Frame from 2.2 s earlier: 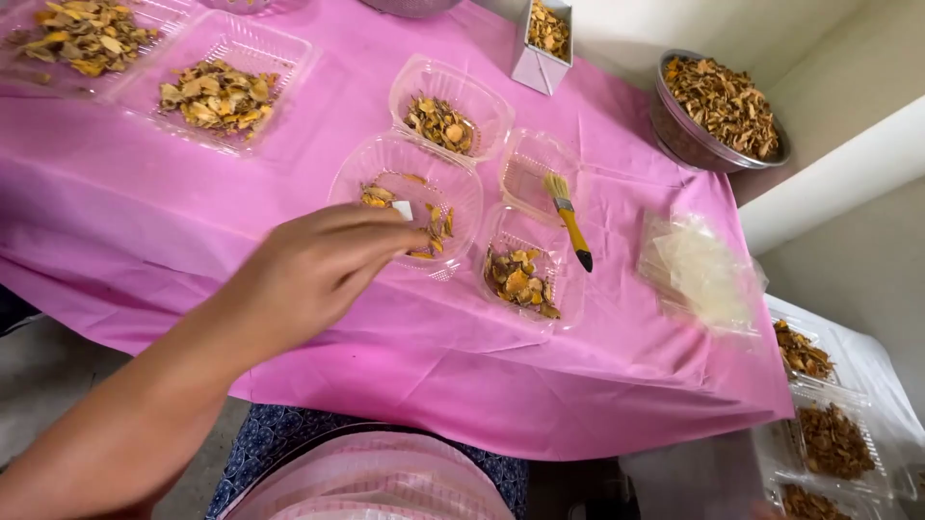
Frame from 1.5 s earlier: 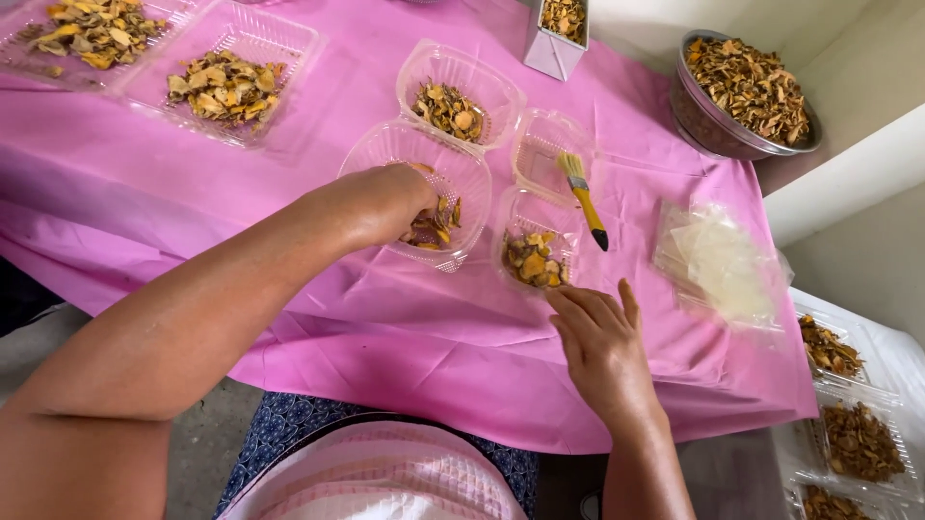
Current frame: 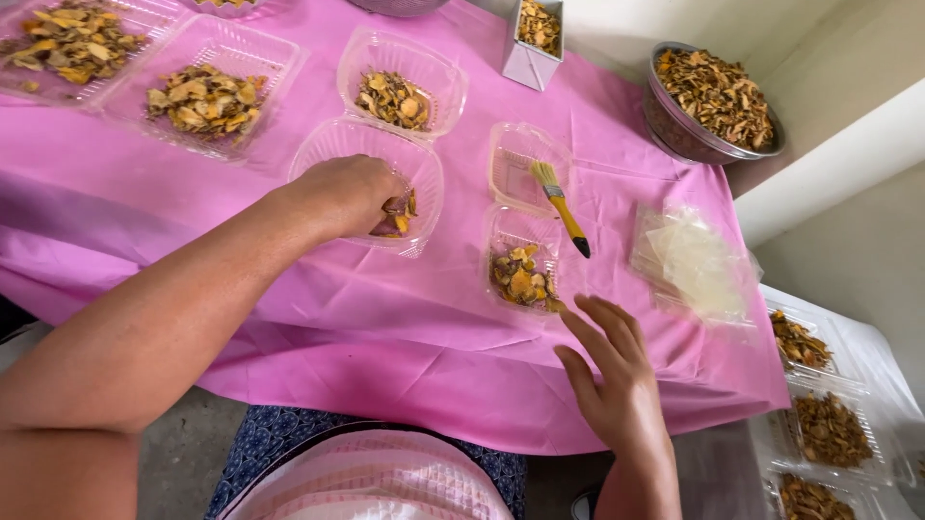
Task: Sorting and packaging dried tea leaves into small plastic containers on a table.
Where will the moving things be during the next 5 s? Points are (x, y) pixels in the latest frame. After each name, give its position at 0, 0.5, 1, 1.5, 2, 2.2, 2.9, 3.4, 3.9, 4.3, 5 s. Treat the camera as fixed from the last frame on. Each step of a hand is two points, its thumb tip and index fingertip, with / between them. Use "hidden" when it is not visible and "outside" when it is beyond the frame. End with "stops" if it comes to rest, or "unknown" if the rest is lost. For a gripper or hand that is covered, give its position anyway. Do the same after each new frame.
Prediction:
yellow-handled paintbrush: (561, 207) (561, 207) (561, 207) (561, 207) (556, 207) (579, 191) (589, 202) (565, 243) (609, 214) (662, 117) (628, 119)
long thin dried leaf piece: hidden (412, 194) (407, 173) (413, 158) (499, 155) (506, 143) (537, 138) (561, 134) (575, 91) (589, 136) (578, 169)
left hand: (384, 230)/(379, 221) (401, 214)/(401, 207) (392, 190)/(385, 190) (416, 187)/(407, 171) (487, 166)/(490, 160) (495, 163)/(499, 157) (515, 166)/(530, 166) (544, 154)/(555, 151) (562, 123)/(569, 110) (565, 136)/(568, 132) (570, 167)/(573, 174)
right hand: (561, 352)/(559, 321) (522, 331)/(528, 307) (543, 342)/(541, 313) (574, 303)/(579, 270) (578, 241)/(573, 219) (607, 232)/(597, 210) (631, 224)/(629, 207) (612, 246)/(602, 229) (645, 233)/(637, 209) (620, 156)/(604, 154) (592, 169)/(599, 165)

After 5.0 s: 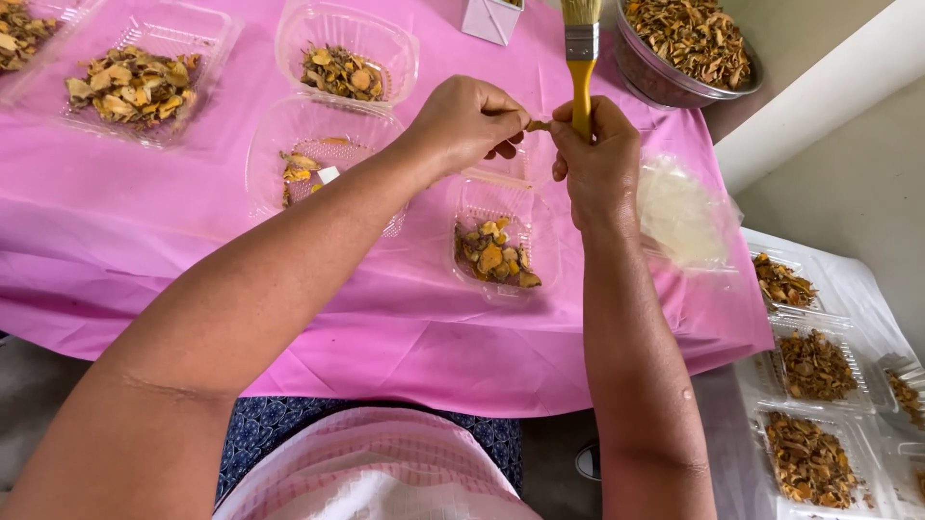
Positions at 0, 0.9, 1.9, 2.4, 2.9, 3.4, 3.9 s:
yellow-handled paintbrush: (581, 65) (594, 139) (623, 182) (620, 184) (621, 184) (533, 164) (596, 130)
long thin dried leaf piece: (536, 126) (511, 98) hidden hidden hidden hidden hidden
curved dried leaf piece: hidden hidden hidden hidden (342, 137) (442, 115) (505, 108)
left hand: (527, 124)/(532, 132) (482, 103)/(486, 116) (332, 172)/(368, 180) (303, 188)/(314, 178) (316, 129)/(356, 136) (436, 130)/(443, 106) (503, 118)/(507, 85)
right hand: (552, 124)/(558, 119) (610, 178)/(619, 149) (632, 225)/(639, 194) (633, 226)/(636, 200) (633, 224)/(637, 200) (583, 191)/(574, 168) (615, 179)/(614, 148)

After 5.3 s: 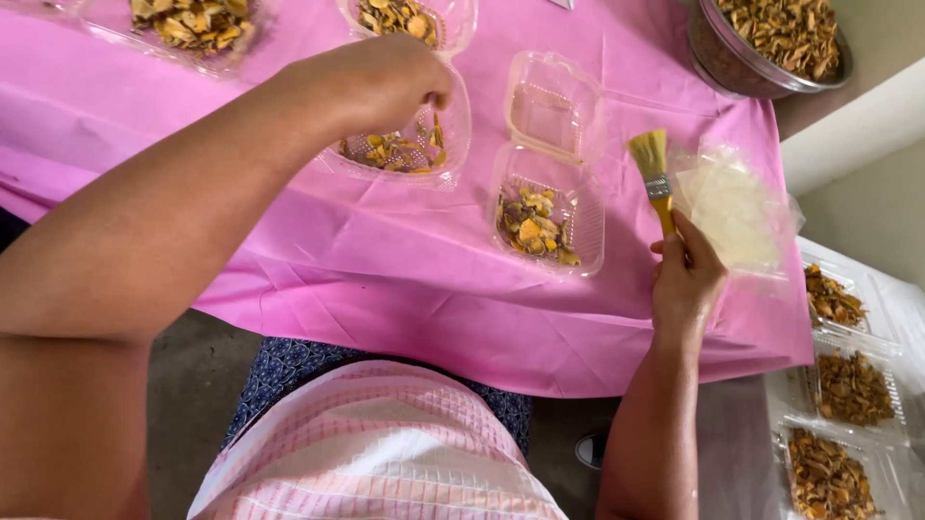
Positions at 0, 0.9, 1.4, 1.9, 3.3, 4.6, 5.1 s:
yellow-handled paintbrush: (659, 195) (647, 169) (610, 134) (612, 174) (631, 191) (687, 186) (676, 206)
small dark dried leaf piece: hidden (466, 80) (536, 83) (565, 74) hidden hidden hidden
left hand: (413, 121)/(447, 119) (454, 97)/(463, 97) (528, 100)/(533, 91) (558, 93)/(560, 84) (444, 111)/(445, 117) (547, 177)/(543, 179) (397, 131)/(413, 142)
right hand: (673, 236)/(677, 210) (665, 214)/(672, 186) (652, 179)/(649, 148) (646, 215)/(642, 181) (653, 243)/(660, 208) (697, 234)/(699, 204) (690, 250)/(692, 222)

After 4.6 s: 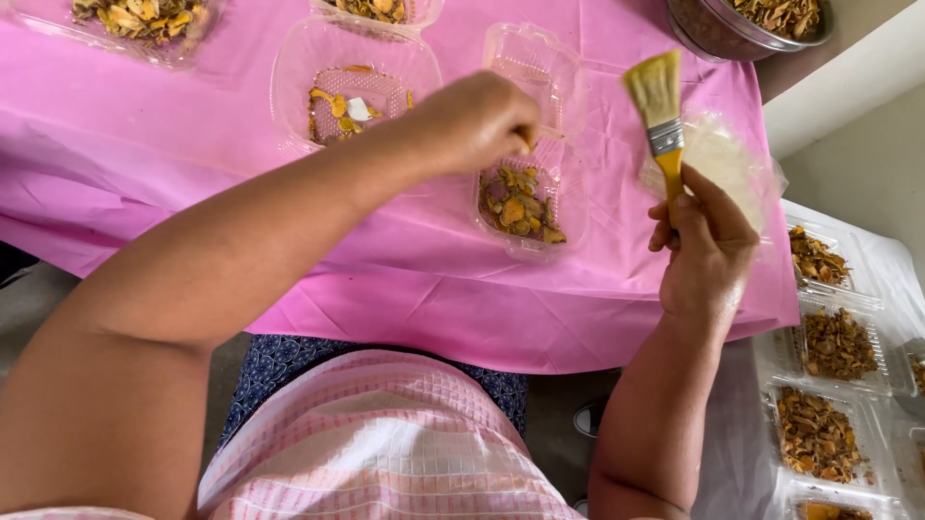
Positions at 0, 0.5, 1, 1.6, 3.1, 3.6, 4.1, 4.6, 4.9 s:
yellow-handled paintbrush: (668, 149) (658, 171) (642, 170) (665, 163) (636, 156) (622, 164) (673, 189) (651, 198) (654, 205)
brown dried leaf piece: hidden hidden hidden (363, 101) (532, 100) (541, 108) (529, 162) hidden hidden
left hand: (526, 149)/(522, 151) (367, 109)/(385, 120) (330, 117)/(355, 132) (345, 106)/(365, 113) (536, 101)/(542, 93) (542, 114)/(550, 101) (512, 160)/(517, 166) (395, 129)/(410, 117) (385, 121)/(387, 128)
right hand: (679, 198)/(681, 167) (673, 215)/(675, 186) (661, 216)/(659, 186) (659, 228)/(676, 181) (691, 188)/(656, 175) (690, 198)/(669, 178) (726, 219)/(699, 202) (708, 224)/(679, 210) (708, 233)/(682, 218)

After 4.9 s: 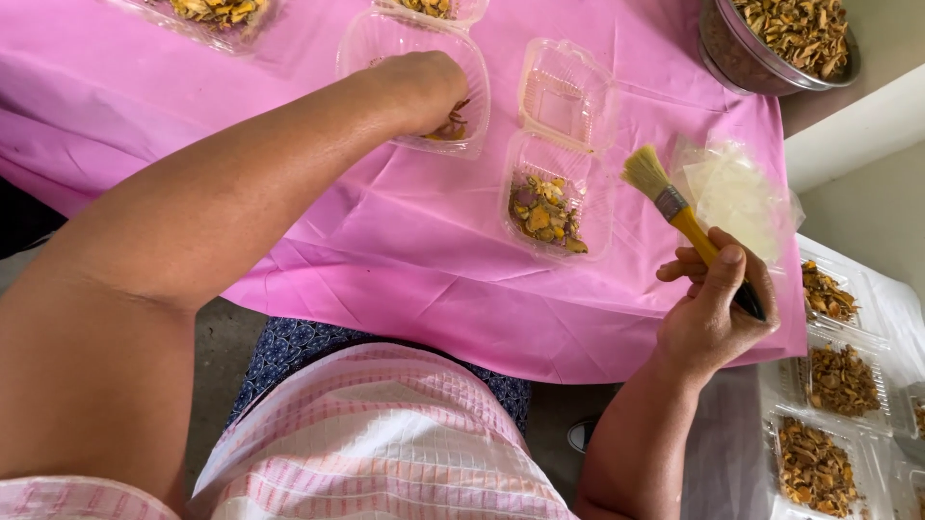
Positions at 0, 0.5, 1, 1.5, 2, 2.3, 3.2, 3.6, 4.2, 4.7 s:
yellow-handled paintbrush: (684, 218) (677, 222) (604, 150) (610, 62) (630, 73) (621, 122) (644, 150) (669, 166) (692, 178) (692, 181)
thin forked dried leaf piece: hidden (460, 65) (475, 64) (505, 64) (520, 66) (533, 49) hidden hidden hidden hidden
left hand: (424, 117)/(426, 123) (439, 75)/(453, 84) (472, 79)/(473, 67) (500, 76)/(502, 73) (515, 75)/(518, 71) (529, 69)/(533, 61) (546, 124)/(523, 125) (413, 112)/(434, 93) (390, 141)/(426, 133) (371, 77)/(436, 80)
right hand: (736, 248)/(709, 233) (731, 252)/(703, 238) (665, 175)/(643, 159) (659, 81)/(628, 83) (690, 93)/(653, 88) (692, 112)/(651, 120) (636, 178)/(637, 164) (661, 195)/(666, 177) (691, 211)/(691, 192) (692, 221)/(694, 199)

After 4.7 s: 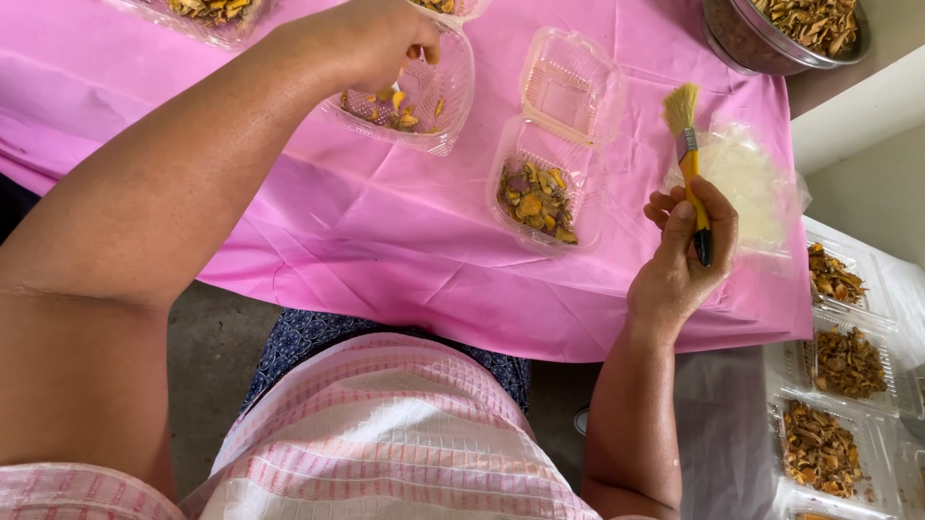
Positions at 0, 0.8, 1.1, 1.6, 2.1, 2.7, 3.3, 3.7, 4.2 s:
yellow-handled paintbrush: (689, 165) (680, 169) (609, 153) (565, 109) (633, 123) (702, 163) (670, 170) (665, 173) (641, 167)
round dried leaf piece: hidden hidden (447, 58) (486, 61) (542, 59) hidden hidden hidden hidden
orange dried leaf piece: hidden hidden hidden hidden hidden hidden hidden (402, 85) (411, 58)
left hand: (364, 65)/(430, 67) (373, 83)/(406, 85) (435, 60)/(455, 33) (494, 62)/(499, 27) (547, 64)/(555, 23) (525, 112)/(531, 129) (386, 108)/(409, 121) (363, 69)/(420, 78) (399, 59)/(436, 15)
right hand: (690, 205)/(693, 183) (683, 218)/(686, 195) (632, 202)/(636, 174) (607, 131)/(599, 111) (687, 157)/(671, 138) (744, 201)/(732, 182) (711, 205)/(701, 184) (707, 209)/(698, 190) (680, 201)/(671, 179)

